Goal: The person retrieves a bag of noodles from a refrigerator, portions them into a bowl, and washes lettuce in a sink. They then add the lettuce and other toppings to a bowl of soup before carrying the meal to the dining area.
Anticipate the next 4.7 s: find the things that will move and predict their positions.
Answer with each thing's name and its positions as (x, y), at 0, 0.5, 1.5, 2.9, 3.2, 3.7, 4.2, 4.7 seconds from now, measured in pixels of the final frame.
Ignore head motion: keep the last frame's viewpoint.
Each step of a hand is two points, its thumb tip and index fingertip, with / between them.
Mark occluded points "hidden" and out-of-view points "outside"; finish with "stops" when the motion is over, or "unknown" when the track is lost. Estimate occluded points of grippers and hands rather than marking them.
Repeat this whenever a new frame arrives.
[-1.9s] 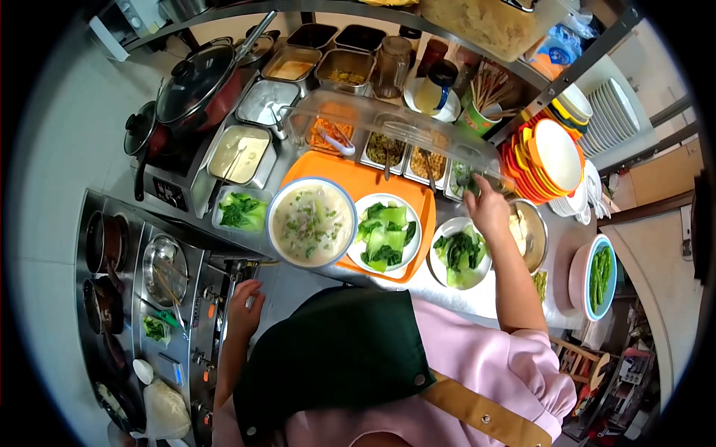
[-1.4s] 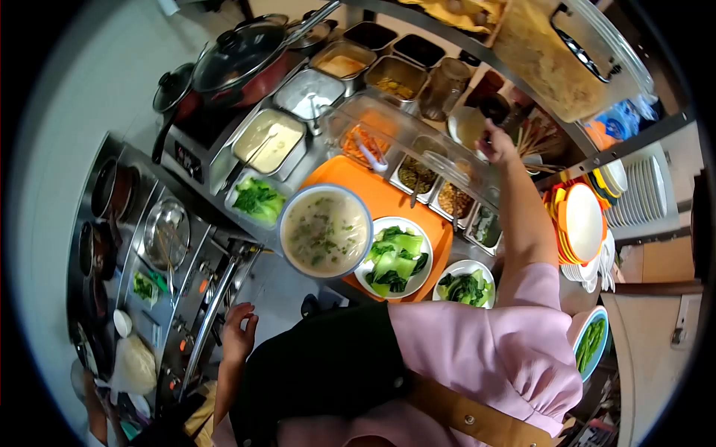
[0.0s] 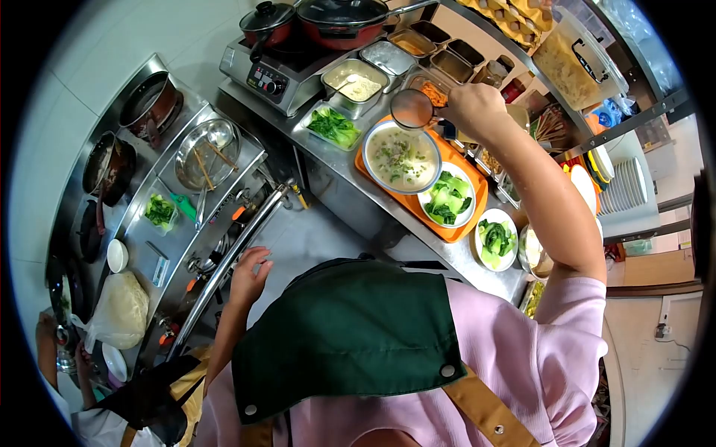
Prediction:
glass oil dispenser with dark lid: (416, 108) (383, 116) (527, 100) hidden hidden (514, 109) stops
pair of wooden chopsticks: hidden hidden hidden hidden (566, 137) (504, 94) hidden hidden
white soup spoon: hidden hidden hidden (601, 247) (615, 242) (565, 181) (388, 145) (382, 157)
left hand: (270, 265)/(268, 253) (274, 260)/(272, 248) (325, 193)/(327, 186) (541, 123)/(538, 124) (565, 129)/(563, 127) (494, 92)/(493, 81) (308, 151)/(300, 143) (385, 192)/(383, 169)
right hand: (445, 119)/(459, 112) (427, 122)/(432, 120) (532, 112)/(530, 115) (596, 258)/(597, 257) (619, 246)/(621, 248) (599, 199)/(594, 197) (394, 162)/(396, 161) (424, 168)/(416, 166)

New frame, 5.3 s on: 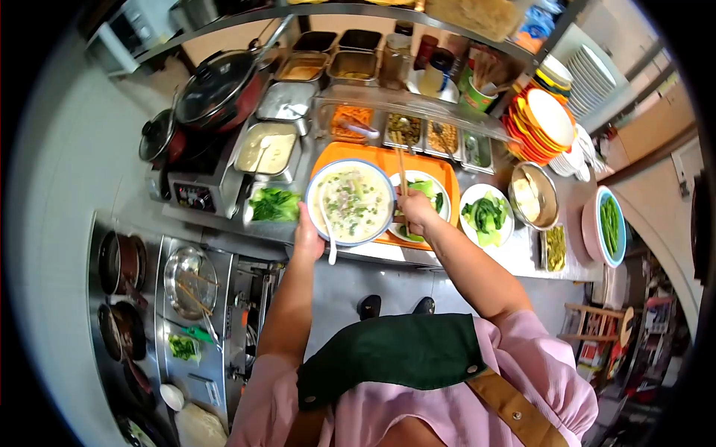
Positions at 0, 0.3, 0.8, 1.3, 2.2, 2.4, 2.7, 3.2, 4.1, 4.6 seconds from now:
blue-rimmed bowl of noodle soup: (350, 202) (385, 209) (580, 288) (632, 308) (651, 214) (644, 182) (630, 135) (588, 67) outside outside
pair of wooden chopsticks: (403, 182) (445, 182) (601, 292) (641, 321) (658, 223) (652, 192) (639, 140) (597, 72) (530, 2) outside
white soup spoon: (329, 230) (352, 236) (563, 297) (623, 306) (645, 216) (639, 183) (624, 136) (585, 69) (519, 0) outside
left hand: (300, 203)/(322, 198) (320, 201)/(341, 196) (567, 264)/(562, 261) (633, 284)/(627, 290) (648, 200)/(644, 203) (640, 168)/(636, 170) (623, 123)/(620, 127) (581, 59)/(579, 62) outside unknown
right hand: (395, 195)/(389, 194) (436, 217)/(429, 208) (591, 309)/(591, 294) (635, 328)/(635, 320) (656, 229)/(654, 221) (651, 196)/(648, 190) (638, 147)/(635, 141) (597, 74)/(594, 71) (530, 4)/(527, 3) outside

